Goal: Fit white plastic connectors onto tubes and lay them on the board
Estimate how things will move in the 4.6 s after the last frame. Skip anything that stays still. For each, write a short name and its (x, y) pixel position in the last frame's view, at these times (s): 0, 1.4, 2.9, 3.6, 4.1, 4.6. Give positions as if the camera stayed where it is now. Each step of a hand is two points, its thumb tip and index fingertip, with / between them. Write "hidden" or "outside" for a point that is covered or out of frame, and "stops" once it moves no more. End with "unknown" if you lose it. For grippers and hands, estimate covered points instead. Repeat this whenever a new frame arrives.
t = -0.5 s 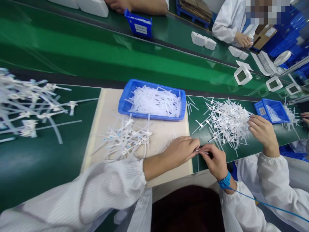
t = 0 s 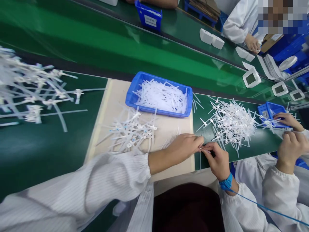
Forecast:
left hand: (200, 149)/(195, 148) (199, 149)/(195, 149) (200, 149)/(195, 150) (202, 149)/(202, 149) (201, 151)/(199, 152) (200, 147)/(199, 145)
right hand: (203, 150)/(203, 149) (202, 149)/(197, 150) (205, 151)/(200, 151) (205, 153)/(206, 146) (209, 154)/(205, 150) (208, 150)/(203, 145)

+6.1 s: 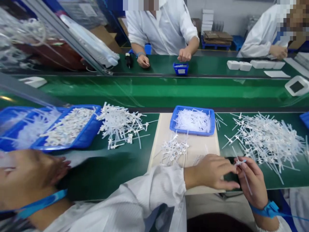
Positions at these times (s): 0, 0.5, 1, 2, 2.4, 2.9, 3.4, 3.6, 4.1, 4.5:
white connector with tubes: (239, 164) (206, 139) hidden hidden hidden hidden hidden hidden hidden hidden
left hand: (241, 192)/(234, 175) (237, 195)/(225, 186) (234, 187)/(229, 184) (231, 207)/(225, 195) (231, 209)/(224, 199) (234, 222)/(226, 212) (237, 214)/(231, 212) (238, 215)/(232, 213) (238, 213)/(231, 210) (236, 211)/(230, 208)
right hand: (241, 163)/(240, 160) (209, 139)/(206, 139) (201, 138)/(193, 137) (200, 152)/(197, 152) (204, 153)/(199, 153) (203, 166)/(204, 166) (206, 155)/(203, 157) (217, 147)/(208, 152) (230, 140)/(228, 136) (230, 140)/(228, 139)

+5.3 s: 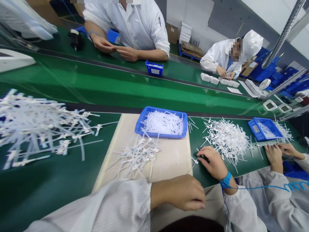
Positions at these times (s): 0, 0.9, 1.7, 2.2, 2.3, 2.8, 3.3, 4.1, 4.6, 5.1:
left hand: (204, 209)/(199, 209) (197, 171)/(201, 170) (195, 166)/(199, 163) (196, 166)/(198, 165) (196, 166)/(198, 165) (196, 166)/(198, 164) (195, 166)/(197, 166) stops
right hand: (200, 157)/(196, 156) (211, 160)/(207, 158) (204, 165)/(200, 164) (203, 165)/(200, 165) (203, 165)/(200, 165) (202, 165)/(200, 165) (201, 166)/(202, 167) (202, 166)/(201, 166) (201, 165)/(200, 169) (200, 164)/(200, 170)

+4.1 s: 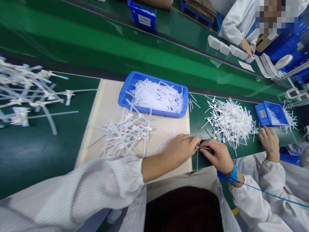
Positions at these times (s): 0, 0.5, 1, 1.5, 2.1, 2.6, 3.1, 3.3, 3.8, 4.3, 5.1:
short translucent tube: (203, 148) hidden hidden hidden hidden (203, 145) (193, 146) stops
left hand: (195, 148)/(193, 148) (194, 147)/(194, 148) (195, 147)/(194, 148) (195, 147)/(194, 148) (194, 147)/(194, 148) (196, 144)/(200, 142) (197, 145)/(196, 147) (196, 145)/(195, 146) (197, 145)/(198, 147) (197, 144)/(197, 147) (201, 145)/(198, 146)
right hand: (201, 149)/(199, 149) (200, 148)/(199, 152) (199, 147)/(198, 152) (201, 148)/(199, 152) (200, 148)/(198, 153) (213, 143)/(209, 140) (203, 147)/(200, 142) (203, 146)/(200, 143) (204, 143)/(198, 139) (202, 143)/(197, 140) (201, 143)/(197, 146)

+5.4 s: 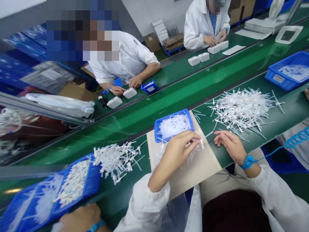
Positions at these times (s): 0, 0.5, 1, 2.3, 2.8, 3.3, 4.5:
white connector with tubes: (201, 141) (180, 151) hidden hidden hidden hidden hidden
left hand: (200, 140)/(202, 141) (177, 146)/(178, 151) (185, 150)/(189, 151) (211, 143)/(211, 146) unknown
right hand: (220, 133)/(213, 134) (217, 136)/(212, 137) (215, 138)/(211, 139) (210, 146)/(207, 142) (213, 145)/(211, 145) (212, 145)/(210, 145) (210, 146)/(209, 146)

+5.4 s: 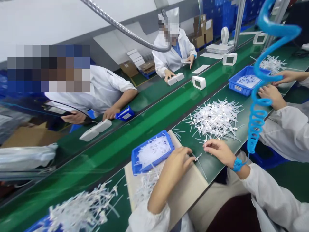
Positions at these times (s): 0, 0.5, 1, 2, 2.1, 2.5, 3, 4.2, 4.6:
white connector with tubes: (197, 159) (199, 159) (199, 158) (200, 157) (200, 158) (200, 158) (201, 157) (202, 155) (201, 153)
left hand: (193, 158)/(193, 154) (199, 162)/(198, 160) (200, 161)/(198, 160) (201, 159)/(197, 160) (200, 159)/(197, 160) stops
right hand: (203, 149)/(203, 148) (198, 158)/(199, 159) (201, 156)/(200, 157) (200, 156)/(199, 157) (200, 156)/(199, 156) (200, 156)/(199, 158) (199, 156)/(198, 160) (199, 156)/(203, 160) (199, 156)/(200, 157)

